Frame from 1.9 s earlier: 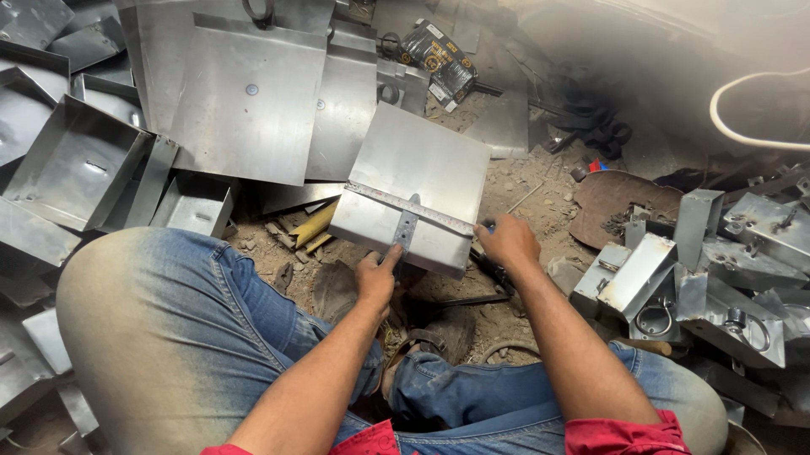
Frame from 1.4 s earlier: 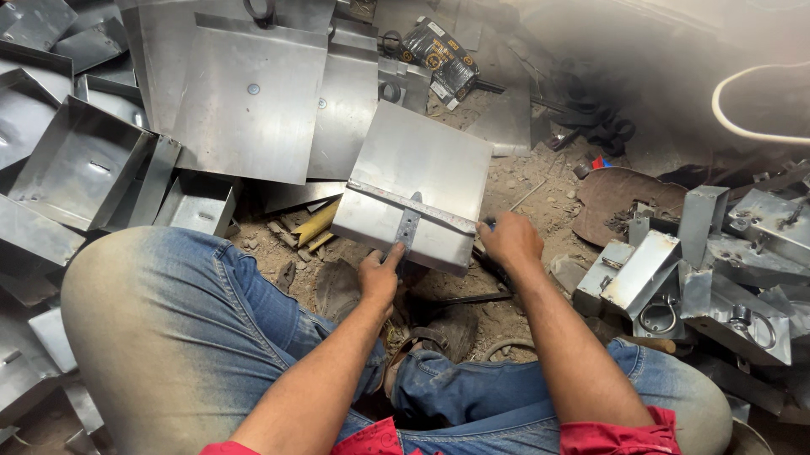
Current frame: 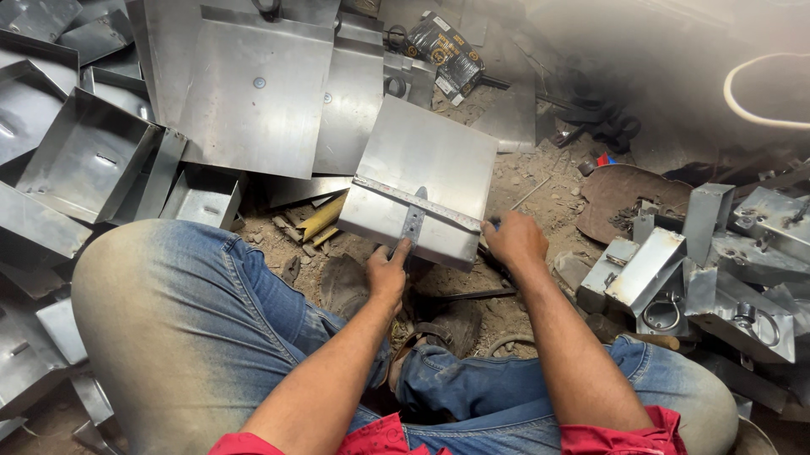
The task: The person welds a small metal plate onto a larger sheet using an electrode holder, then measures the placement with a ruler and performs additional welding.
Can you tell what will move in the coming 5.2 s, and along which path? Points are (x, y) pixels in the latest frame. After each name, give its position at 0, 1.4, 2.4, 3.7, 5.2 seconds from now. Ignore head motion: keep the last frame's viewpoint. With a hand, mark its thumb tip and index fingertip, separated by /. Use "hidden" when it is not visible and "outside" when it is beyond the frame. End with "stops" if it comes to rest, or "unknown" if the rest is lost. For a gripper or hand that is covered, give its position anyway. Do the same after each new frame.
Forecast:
tape measure with blue case: (438, 210) (439, 209) (490, 214) (492, 231) (492, 231)
right hand: (483, 227)/(490, 224) (483, 228)/(490, 225) (539, 233)/(543, 230) (542, 249)/(549, 244) (541, 251)/(546, 248)

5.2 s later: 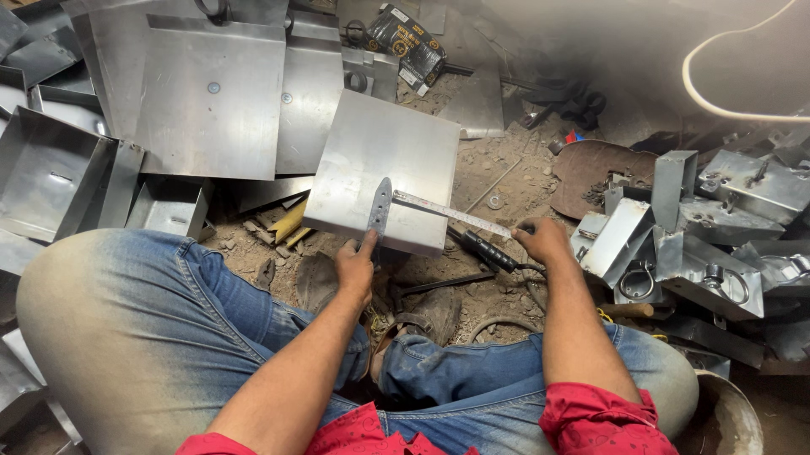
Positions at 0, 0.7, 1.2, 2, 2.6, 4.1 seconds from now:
tape measure with blue case: (463, 217) (464, 218) (464, 217) (467, 218) (403, 204) (404, 205)
right hand: (512, 233)/(518, 229) (513, 234)/(520, 228) (511, 234)/(518, 230) (516, 232)/(520, 230) (447, 212)/(453, 210) (450, 215)/(457, 212)

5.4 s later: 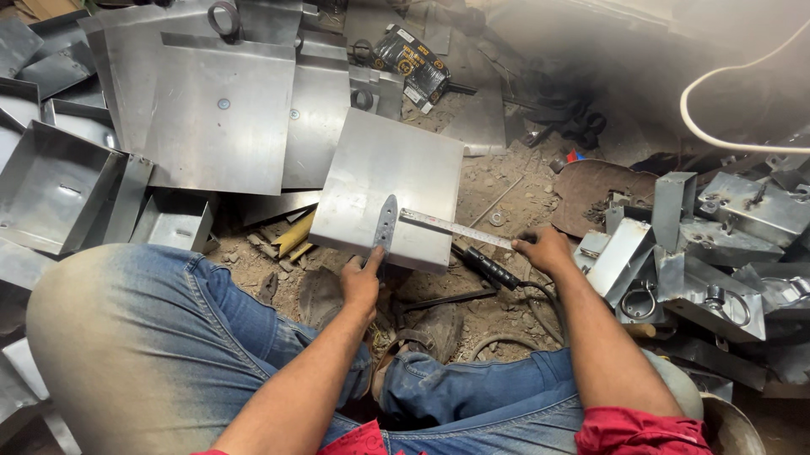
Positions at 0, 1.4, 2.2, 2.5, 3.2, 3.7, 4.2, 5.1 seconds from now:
tape measure with blue case: (466, 231) (463, 233) (462, 233) (463, 235) (405, 215) (401, 216) (401, 217) (446, 303)
right hand: (513, 245)/(519, 239) (506, 247)/(511, 242) (505, 248)/(512, 241) (505, 248)/(512, 242) (448, 221)/(451, 221) (444, 226)/(449, 224) (443, 226)/(448, 224) (472, 331)/(475, 330)

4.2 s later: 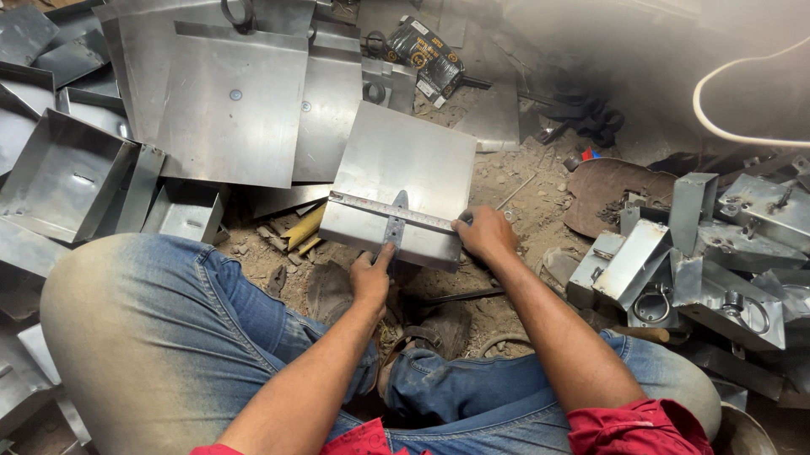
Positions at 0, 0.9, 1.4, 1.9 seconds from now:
tape measure with blue case: (413, 216) (456, 304) (479, 350) (479, 350)
black welding electrode holder: (475, 259) (475, 259) (503, 244) (508, 220)
right hand: (454, 226)/(460, 225) (481, 333)/(484, 333) (494, 257)/(501, 231) (504, 245)/(506, 220)

